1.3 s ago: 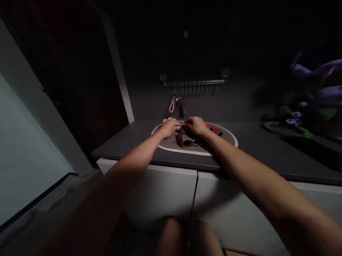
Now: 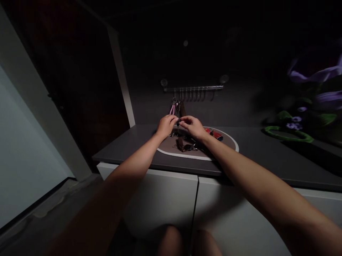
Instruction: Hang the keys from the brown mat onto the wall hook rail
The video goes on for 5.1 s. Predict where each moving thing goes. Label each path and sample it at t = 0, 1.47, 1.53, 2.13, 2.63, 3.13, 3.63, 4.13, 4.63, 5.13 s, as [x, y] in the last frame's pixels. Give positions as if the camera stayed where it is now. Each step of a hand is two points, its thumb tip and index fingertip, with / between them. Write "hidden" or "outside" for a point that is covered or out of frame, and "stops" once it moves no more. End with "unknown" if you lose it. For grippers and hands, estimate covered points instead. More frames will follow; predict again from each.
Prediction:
small dark key bunch: [178, 124] [187, 106] [186, 105] [183, 103] stops
left hand: [177, 118]/[178, 120] [172, 119]/[174, 121] [172, 119]/[173, 121] [171, 119]/[173, 121] [170, 119]/[172, 121] [170, 119]/[172, 121] [173, 122]/[176, 122] [176, 131]/[177, 132] [175, 131]/[175, 132] [174, 125]/[175, 126]
right hand: [180, 123]/[180, 120] [187, 99]/[190, 102] [187, 97]/[189, 100] [185, 96]/[184, 97] [185, 98]/[185, 99] [185, 99]/[185, 100] [185, 109]/[185, 107] [182, 129]/[179, 128] stops

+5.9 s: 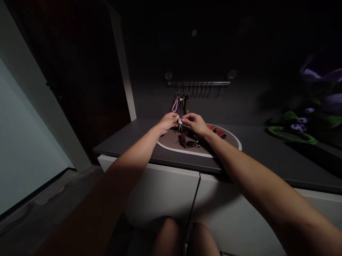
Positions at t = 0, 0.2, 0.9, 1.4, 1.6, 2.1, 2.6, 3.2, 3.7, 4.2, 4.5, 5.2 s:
silver key bunch: [180, 124] [181, 123] [189, 114] [191, 98] stops
left hand: [179, 116]/[179, 118] [180, 116]/[180, 118] [180, 118]/[181, 119] [179, 118]/[180, 120] [178, 118]/[180, 120] [177, 118]/[179, 120] [177, 118]/[179, 120] [178, 119]/[180, 120] [181, 127]/[182, 126] [180, 126]/[180, 127] [180, 123]/[180, 124] [182, 118]/[180, 118]
right hand: [181, 120]/[183, 120] [183, 119]/[184, 119] [190, 108]/[193, 110] [193, 91]/[195, 93] [192, 90]/[192, 92] [193, 93]/[192, 93] [193, 96]/[193, 95] [192, 101]/[193, 99] [189, 125]/[186, 123] [187, 126]/[184, 125] [186, 125]/[184, 125] [183, 121]/[183, 120]

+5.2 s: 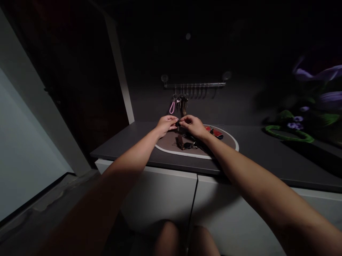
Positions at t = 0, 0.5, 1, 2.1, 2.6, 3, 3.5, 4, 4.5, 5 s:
black-headed key bunch: [178, 125] [180, 125] [183, 124] [192, 101] stops
left hand: [179, 119]/[177, 119] [181, 119]/[180, 119] [182, 119]/[181, 118] [181, 122]/[182, 124] [181, 122]/[182, 124] [181, 122]/[181, 124] [180, 122]/[181, 125] [182, 123]/[183, 123] [188, 130]/[188, 128] [185, 133]/[185, 133]
right hand: [180, 123]/[180, 121] [182, 120]/[182, 121] [184, 118]/[185, 119] [194, 94]/[195, 95] [194, 94]/[194, 94] [193, 96]/[193, 96] [192, 97]/[193, 98] [196, 102]/[196, 100] [195, 119]/[194, 116] [191, 126]/[187, 124]

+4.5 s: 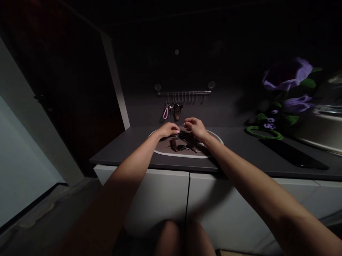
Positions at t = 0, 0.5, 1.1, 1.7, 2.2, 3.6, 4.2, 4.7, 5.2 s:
dark and silver keys on a ring: hidden hidden [177, 131] [178, 129] [178, 130] [186, 106] stops
left hand: [180, 133]/[180, 132] [178, 136]/[178, 136] [177, 127]/[176, 127] [178, 124]/[177, 125] stops
right hand: [186, 123]/[184, 121] [183, 130]/[180, 127] [181, 132]/[178, 130] [179, 127]/[178, 125] [179, 126]/[180, 126] [188, 99]/[188, 101] [188, 100]/[188, 101] [187, 103]/[188, 104] unknown

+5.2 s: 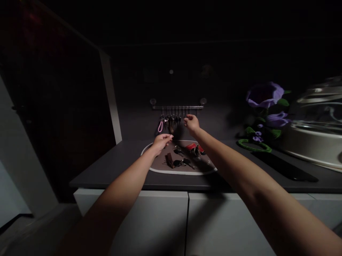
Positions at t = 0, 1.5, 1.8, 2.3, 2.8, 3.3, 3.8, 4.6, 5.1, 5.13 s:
key bunch with blue tag: [178, 151] [178, 151] [177, 150] [177, 146] [176, 144] [175, 142] [175, 142] [179, 144] [182, 141] [182, 141]
left hand: [174, 136]/[173, 137] [177, 149]/[175, 149] [177, 147]/[174, 147] [175, 143]/[174, 142] [174, 139]/[173, 139] [173, 136]/[172, 136] [173, 136]/[172, 136] [177, 139]/[176, 139] stops

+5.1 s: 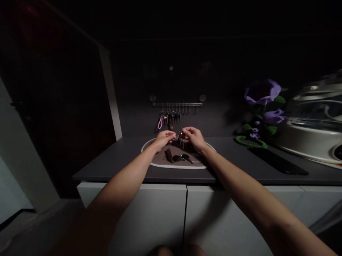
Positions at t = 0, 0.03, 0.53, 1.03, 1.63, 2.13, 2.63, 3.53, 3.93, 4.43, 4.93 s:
key bunch with blue tag: [181, 137] [182, 137] [187, 123] [184, 117] [182, 120] stops
keys with brown leather strap: [174, 157] [174, 157] [174, 157] [174, 157] [174, 157] [174, 157] [174, 157] [174, 157] [175, 153] [176, 142] [175, 141]
left hand: [177, 134]/[176, 134] [177, 134]/[176, 134] [176, 134]/[174, 135] [175, 134]/[175, 135] [175, 134]/[174, 135] [175, 134]/[174, 134] [177, 136]/[176, 135] [171, 155]/[173, 151] [174, 146]/[172, 147] [170, 130]/[172, 133] [165, 125]/[168, 127]
right hand: [183, 130]/[183, 131] [183, 129]/[183, 130] [187, 114]/[188, 116] [187, 108]/[185, 109] [185, 111]/[184, 112] [186, 113]/[185, 114] [188, 118]/[186, 116] [187, 141]/[184, 139] [186, 141]/[182, 140] [183, 143]/[180, 141] [177, 144]/[179, 142]

